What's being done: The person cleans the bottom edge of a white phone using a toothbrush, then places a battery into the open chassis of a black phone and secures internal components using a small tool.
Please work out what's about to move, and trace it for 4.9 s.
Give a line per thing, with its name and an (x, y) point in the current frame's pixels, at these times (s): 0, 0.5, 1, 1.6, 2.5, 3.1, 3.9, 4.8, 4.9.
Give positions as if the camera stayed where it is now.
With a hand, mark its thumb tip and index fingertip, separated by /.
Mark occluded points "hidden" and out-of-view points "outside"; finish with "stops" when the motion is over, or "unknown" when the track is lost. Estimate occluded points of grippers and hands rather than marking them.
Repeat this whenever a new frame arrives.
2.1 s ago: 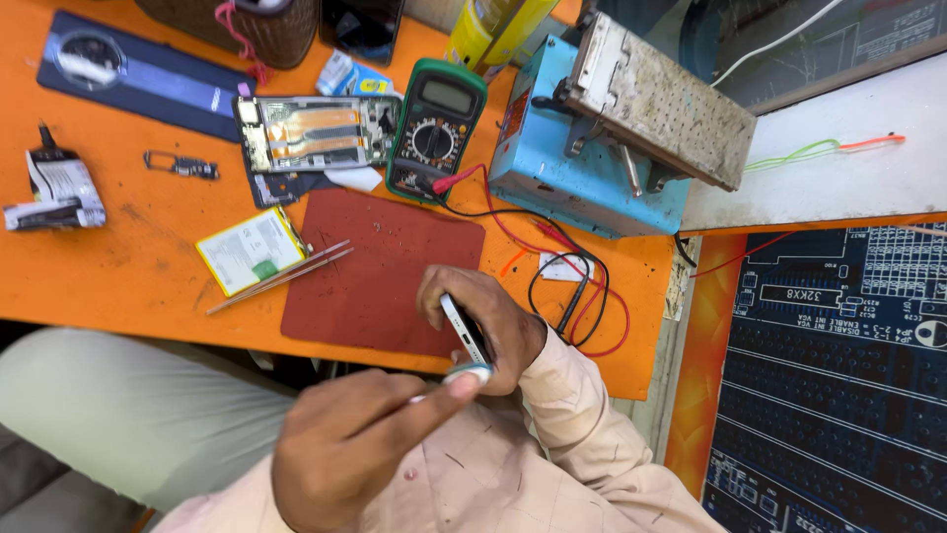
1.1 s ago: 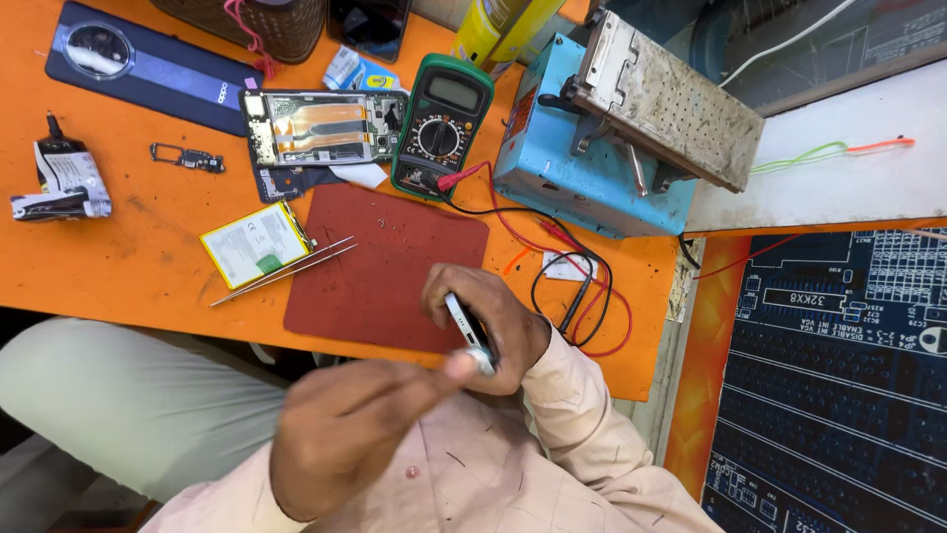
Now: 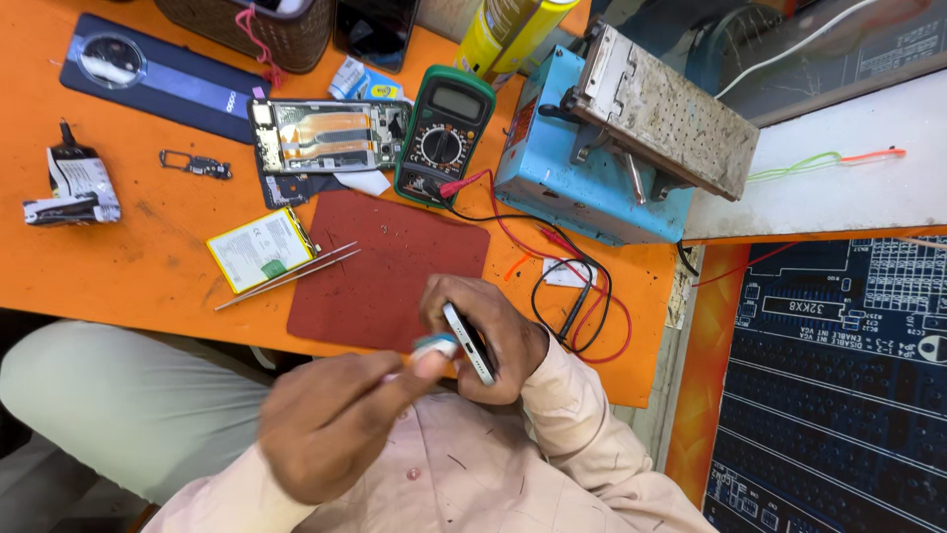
pink and white toothbrush: (414, 361) (424, 357) (448, 335) (433, 332) (464, 376) (459, 394) (457, 412) (439, 411) (436, 362)
left hand: (408, 369)/(418, 336) (409, 374)/(423, 338) (401, 373)/(430, 331) (405, 382)/(446, 329) (424, 410)/(471, 359) (436, 429)/(481, 379) (437, 454)/(466, 399) (409, 424)/(455, 401) (420, 406)/(465, 369)
right hand: (465, 364)/(445, 327) (468, 362)/(445, 329) (473, 364)/(447, 327) (472, 364)/(444, 328) (456, 370)/(444, 329) (450, 375)/(446, 329) (460, 366)/(447, 321) (448, 374)/(444, 326) (435, 361)/(439, 326)

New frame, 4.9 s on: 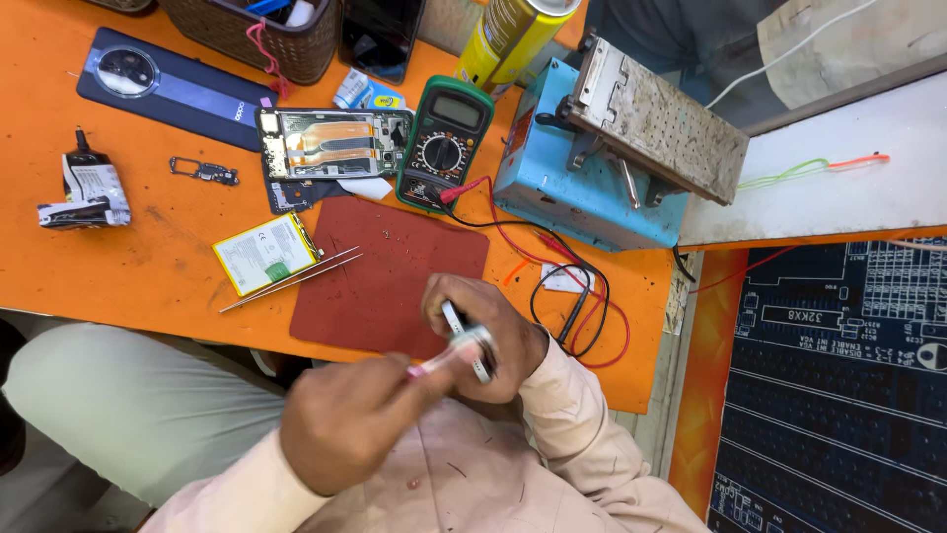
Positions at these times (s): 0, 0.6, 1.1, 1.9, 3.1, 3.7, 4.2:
white phone: (468, 339) (480, 354) (470, 354) (484, 377) (475, 364) (473, 359) (476, 356)
pink and white toothbrush: (440, 361) (431, 412) (479, 427) (450, 357) (421, 359) (396, 400) (391, 382)
left hand: (424, 405)/(468, 368) (410, 435)/(455, 392) (430, 448)/(491, 402) (420, 400)/(444, 344) (404, 400)/(447, 353) (375, 387)/(406, 358) (377, 381)/(407, 343)
right hand: (438, 361)/(442, 326) (448, 386)/(453, 339) (461, 375)/(446, 336) (484, 383)/(449, 356) (471, 379)/(446, 345) (468, 381)/(452, 347) (475, 380)/(455, 345)

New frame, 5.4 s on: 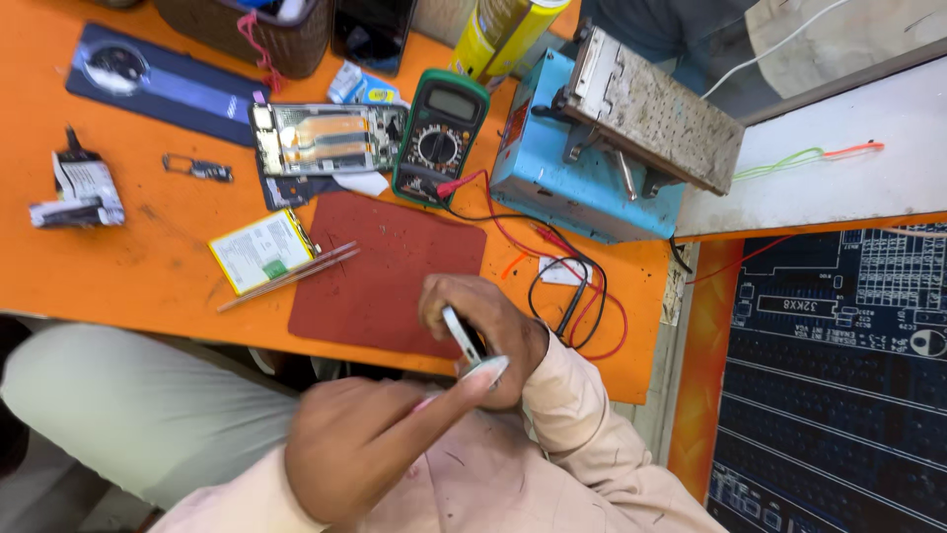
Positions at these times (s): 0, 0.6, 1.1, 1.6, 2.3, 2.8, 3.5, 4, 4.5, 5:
white phone: (465, 338) (468, 327) (472, 332) (474, 344) (470, 351) (474, 348) (468, 339) (475, 338) (445, 337) (444, 324)
pink and white toothbrush: (456, 385) (440, 362) (422, 367) (391, 364) (422, 331) (423, 333) (436, 361) (444, 331) (407, 369) (376, 392)
left hand: (425, 431)/(446, 394) (423, 402)/(470, 367) (409, 396)/(455, 353) (375, 392)/(406, 353) (400, 386)/(450, 339) (407, 383)/(455, 347) (402, 407)/(452, 378) (409, 386)/(451, 338) (378, 411)/(403, 373) (350, 420)/(365, 408)
right hand: (449, 369)/(448, 332) (445, 358)/(446, 319) (453, 357)/(449, 319) (474, 364)/(444, 326) (464, 362)/(442, 326) (464, 362)/(445, 332) (462, 356)/(443, 325) (468, 357)/(444, 318) (452, 364)/(413, 332) (436, 349)/(401, 317)

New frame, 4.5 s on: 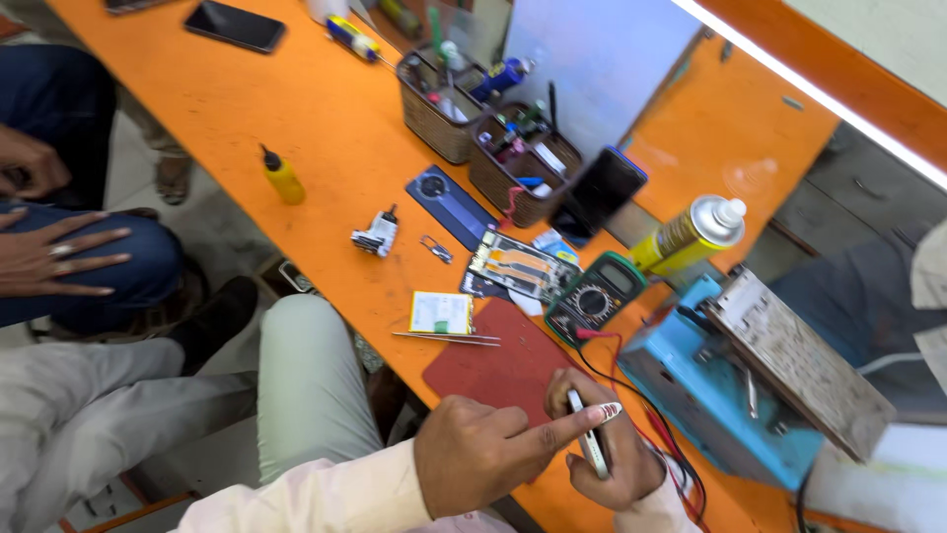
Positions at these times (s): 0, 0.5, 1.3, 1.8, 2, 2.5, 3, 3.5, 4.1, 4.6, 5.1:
white phone: (590, 437) (585, 433) (606, 442) (616, 455) (612, 456) (610, 456) (613, 456) (619, 447) (628, 445) (634, 443) (664, 407)
pink and white toothbrush: (584, 422) (565, 422) (572, 428) (582, 419) (579, 428) (598, 435) (604, 429) (595, 391) (592, 451) (599, 450) (619, 364)
left hand: (543, 451)/(591, 414) (527, 445)/(568, 419) (541, 461)/(590, 426) (553, 458)/(604, 428) (550, 449)/(599, 431) (559, 466)/(609, 433) (557, 461)/(597, 418) (564, 432)/(588, 383) (569, 471)/(611, 443) (573, 458)/(617, 438) (595, 400)/(621, 355)
right hand: (588, 464)/(568, 421) (571, 452)/(553, 412) (600, 458)/(586, 415) (607, 468)/(595, 427) (607, 475)/(597, 430) (596, 471)/(595, 429) (605, 475)/(598, 431) (613, 469)/(597, 398) (606, 459)/(610, 429) (610, 457)/(615, 424) (638, 418)/(654, 389)

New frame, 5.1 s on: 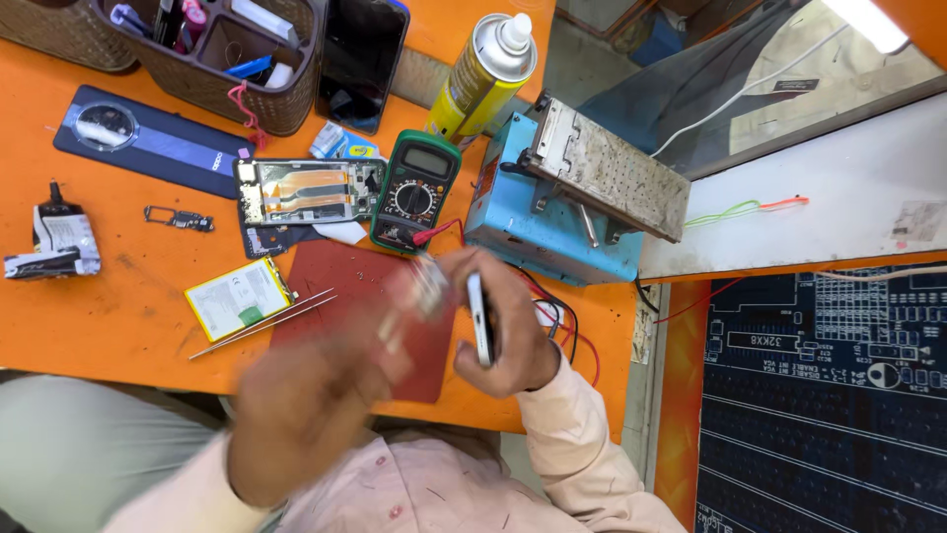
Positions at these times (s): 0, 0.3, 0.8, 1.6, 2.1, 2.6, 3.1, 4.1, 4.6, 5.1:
white phone: (482, 318) (510, 180) (504, 112) (540, 173) (454, 365) (451, 365) (453, 356) (448, 358) (445, 363) (440, 360)
pink and white toothbrush: (407, 308) (384, 129) (460, 62) (405, 124) (417, 376) (377, 358) (394, 393) (406, 454) (399, 415) (420, 414)
left hand: (394, 363)/(403, 298) (412, 96)/(416, 24) (489, 31)/outside (419, 141)/(422, 65) (395, 402)/(411, 353) (367, 388)/(379, 343) (376, 428)/(400, 387) (395, 471)/(433, 430) (384, 433)/(424, 395) (392, 429)/(431, 395)
right hand: (460, 342)/(466, 305) (487, 191)/(535, 53) (492, 148)/(524, 34) (520, 201)/(537, 70) (454, 390)/(434, 350) (451, 393)/(431, 356) (444, 387)/(434, 352) (439, 387)/(430, 351) (416, 397)/(428, 356) (422, 408)/(426, 360)

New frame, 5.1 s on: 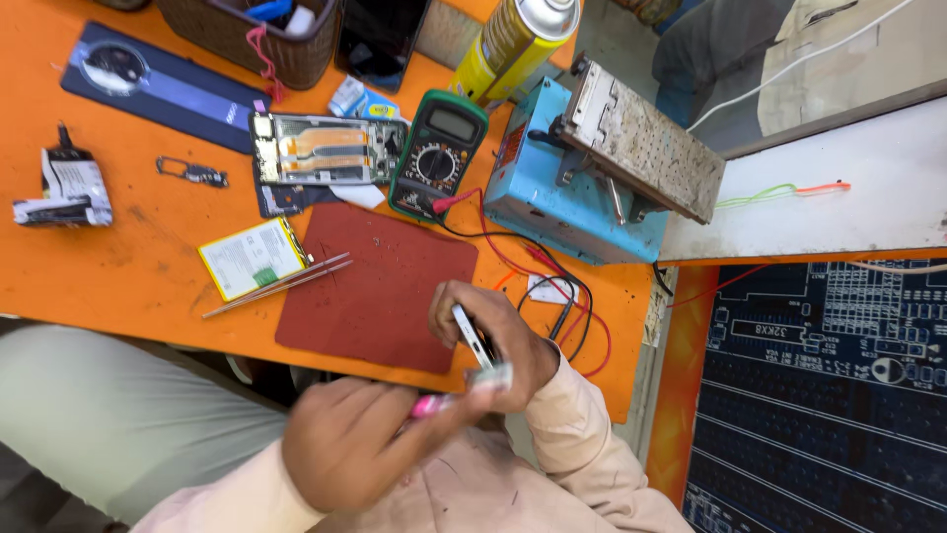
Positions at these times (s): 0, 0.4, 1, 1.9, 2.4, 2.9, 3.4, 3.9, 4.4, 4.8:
white phone: (475, 339) (481, 343) (471, 348) (481, 353) (480, 353) (477, 353) (480, 350) (484, 353) (477, 360) (483, 368)
pink and white toothbrush: (454, 395) (425, 379) (445, 375) (467, 385) (472, 390) (467, 384) (463, 390) (464, 383) (469, 363) (454, 369)
left hand: (422, 407)/(470, 378) (411, 413)/(456, 376) (413, 399)/(462, 364) (442, 424)/(482, 382) (441, 411)/(472, 383) (431, 414)/(465, 376) (445, 416)/(477, 377) (440, 420)/(465, 386) (438, 399)/(470, 355) (428, 392)/(465, 351)
right hand: (457, 389)/(458, 337) (463, 372)/(460, 332) (454, 383)/(459, 342) (451, 370)/(461, 335) (449, 378)/(459, 338) (450, 377)/(457, 338) (454, 389)/(460, 341) (463, 407)/(462, 344) (461, 387)/(458, 348) (466, 380)/(459, 349)

